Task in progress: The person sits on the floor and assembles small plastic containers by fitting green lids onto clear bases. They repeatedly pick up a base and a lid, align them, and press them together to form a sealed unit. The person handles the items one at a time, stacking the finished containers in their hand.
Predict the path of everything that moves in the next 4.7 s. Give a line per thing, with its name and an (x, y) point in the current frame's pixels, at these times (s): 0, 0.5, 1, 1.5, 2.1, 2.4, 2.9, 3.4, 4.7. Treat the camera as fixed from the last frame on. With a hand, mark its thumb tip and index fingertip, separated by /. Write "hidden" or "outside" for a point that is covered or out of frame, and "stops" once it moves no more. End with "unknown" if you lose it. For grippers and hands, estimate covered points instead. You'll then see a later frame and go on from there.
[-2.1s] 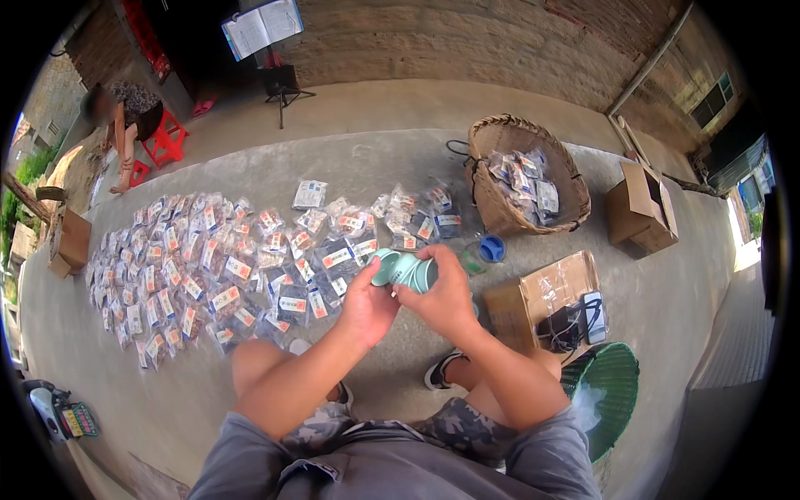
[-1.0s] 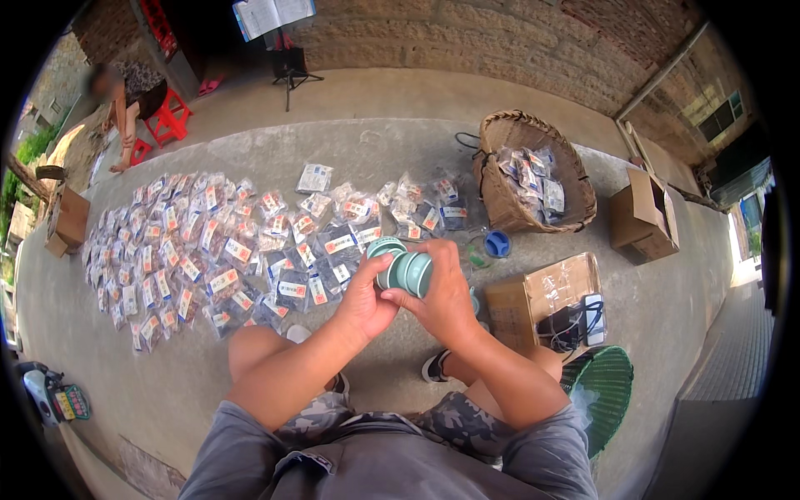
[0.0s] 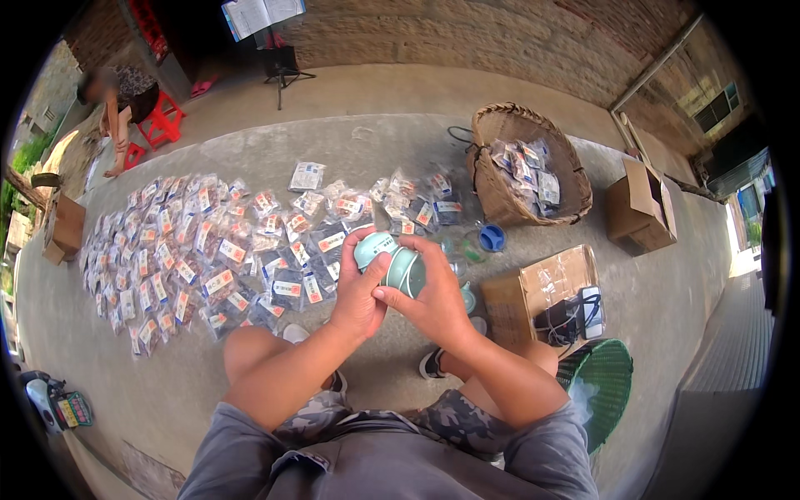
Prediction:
stack of small mint-green cups: (391, 262) (394, 254) (386, 267) (395, 251) (403, 279) (402, 261) (398, 270) (399, 259) (410, 251)
left hand: (384, 255)/(370, 231) (361, 237)/(375, 224) (361, 238)/(390, 243) (363, 239)/(380, 229) (409, 279)/(404, 257) (400, 272)/(393, 247) (413, 287)/(398, 253) (387, 243)/(384, 229) (395, 251)/(385, 220)
right hand: (379, 293)/(408, 241) (390, 278)/(408, 247) (384, 293)/(381, 257) (384, 270)/(406, 235) (406, 262)/(420, 251) (399, 263)/(418, 236) (414, 252)/(416, 251) (403, 266)/(411, 244) (413, 256)/(429, 233)

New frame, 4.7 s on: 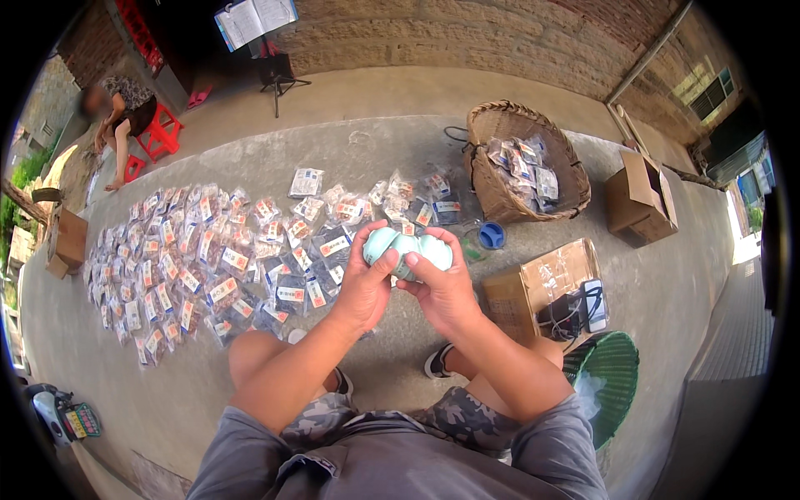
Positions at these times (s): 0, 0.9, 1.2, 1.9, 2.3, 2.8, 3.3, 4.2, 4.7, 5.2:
stack of small mint-green cups: (408, 251) (383, 250) (383, 253) (380, 263) (392, 254) (385, 258) (383, 260) (395, 251) (391, 260) (392, 251)
left hand: (393, 252)/(383, 222) (390, 253)/(365, 225) (387, 253)/(364, 224) (347, 233)/(378, 234) (357, 236)/(364, 223) (365, 235)/(375, 224) (369, 239)/(372, 229) (379, 243)/(373, 227) (364, 235)/(386, 234) (403, 264)/(370, 225)
right hand: (410, 256)/(427, 233) (381, 265)/(403, 235) (403, 241)/(403, 240) (372, 292)/(376, 256) (382, 267)/(398, 242) (383, 277)/(390, 246) (377, 286)/(389, 251) (396, 268)/(419, 230) (383, 286)/(386, 238) (406, 251)/(409, 244)

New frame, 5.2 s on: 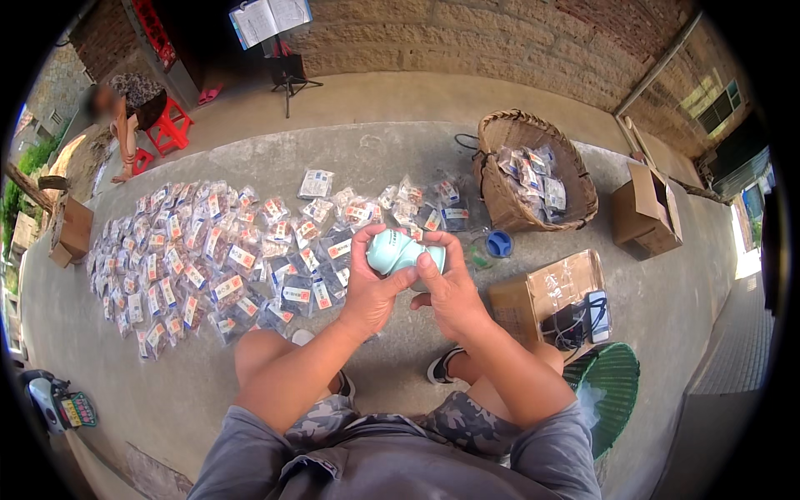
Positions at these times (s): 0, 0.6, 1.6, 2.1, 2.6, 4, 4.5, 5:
left hand: (414, 268)/(383, 228) (386, 243)/(399, 227) (395, 248)/(402, 238) (393, 251)/(391, 232) (410, 266)/(379, 226) (390, 245)/(393, 234) (392, 244)/(392, 227) (368, 234)/(404, 236)
right hand: (419, 255)/(421, 248) (414, 275)/(428, 246) (401, 293)/(413, 246) (383, 286)/(415, 242) (418, 256)/(421, 248) (399, 285)/(402, 253) (406, 283)/(410, 240) (414, 280)/(388, 272)

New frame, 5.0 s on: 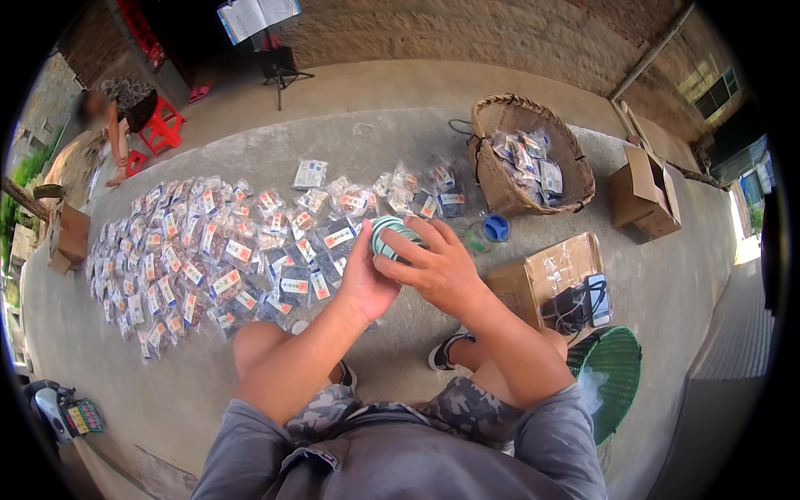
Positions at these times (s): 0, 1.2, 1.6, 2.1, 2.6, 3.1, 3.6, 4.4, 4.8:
stack of small mint-green cups: (394, 241) (404, 239) (398, 253) (400, 242) (404, 249) (410, 249) (413, 246) (400, 245) (406, 247)
left hand: (361, 221)/(399, 222) (374, 231)/(390, 218) (376, 231)/(400, 227) (398, 244)/(378, 218) (402, 249)/(388, 223) (428, 270)/(395, 226) (384, 234)/(397, 215) (370, 232)/(375, 222) (379, 229)/(398, 224)
right hand: (410, 266)/(382, 259) (396, 259)/(415, 221) (405, 277)/(390, 252) (394, 266)/(414, 220) (399, 282)/(414, 224) (422, 238)/(433, 230) (404, 266)/(424, 226) (389, 264)/(413, 232) (407, 260)/(404, 236)

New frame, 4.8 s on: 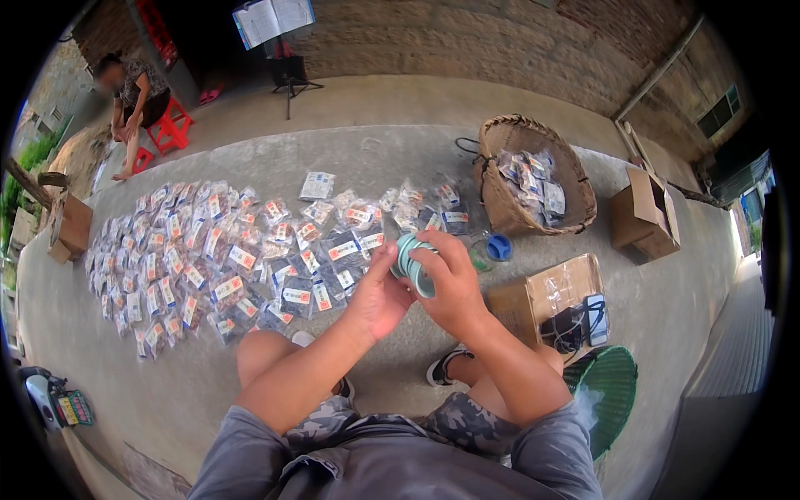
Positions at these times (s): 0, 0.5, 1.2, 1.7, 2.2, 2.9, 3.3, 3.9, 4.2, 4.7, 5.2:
left hand: (388, 245)/(406, 240) (388, 245)/(404, 241) (400, 252)/(405, 240) (399, 256)/(406, 244) (396, 251)/(403, 243) (394, 255)/(397, 233) (395, 254)/(396, 234) (375, 244)/(392, 236) (377, 242)/(400, 240) (399, 255)/(383, 237) (391, 251)/(383, 235)
right hand: (414, 276)/(414, 253) (404, 289)/(423, 243) (407, 294)/(420, 247) (412, 293)/(413, 255) (403, 302)/(405, 257) (422, 267)/(431, 245) (403, 294)/(422, 251) (405, 292)/(419, 250) (404, 297)/(401, 262) (398, 270)/(423, 245) (388, 302)/(407, 252)

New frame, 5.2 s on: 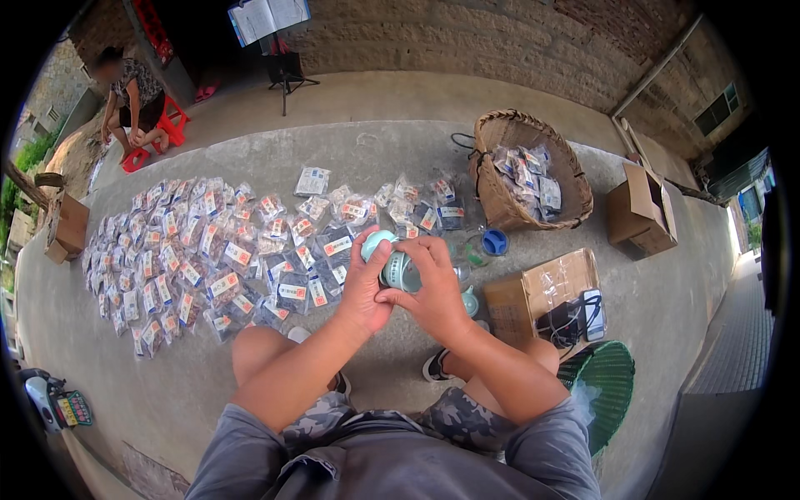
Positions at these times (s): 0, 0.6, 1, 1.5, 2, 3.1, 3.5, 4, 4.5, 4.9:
stack of small mint-green cups: (392, 262) (393, 261) (404, 255) (403, 263) (404, 253) (408, 256) (401, 260) (411, 255) (405, 262) (392, 276)
left hand: (385, 245)/(377, 229) (392, 250)/(378, 228) (384, 246)/(379, 229) (389, 245)/(392, 235) (397, 257)/(377, 229) (393, 247)/(392, 232) (395, 248)/(388, 233) (394, 251)/(386, 229) (369, 236)/(395, 231) (368, 240)/(399, 247)
right hand: (382, 297)/(401, 246) (378, 298)/(407, 242) (400, 278)/(417, 239) (405, 288)/(402, 255) (405, 263)/(421, 243) (399, 283)/(423, 240) (393, 282)/(419, 240) (407, 258)/(425, 240) (396, 280)/(417, 242) (405, 301)/(385, 279)

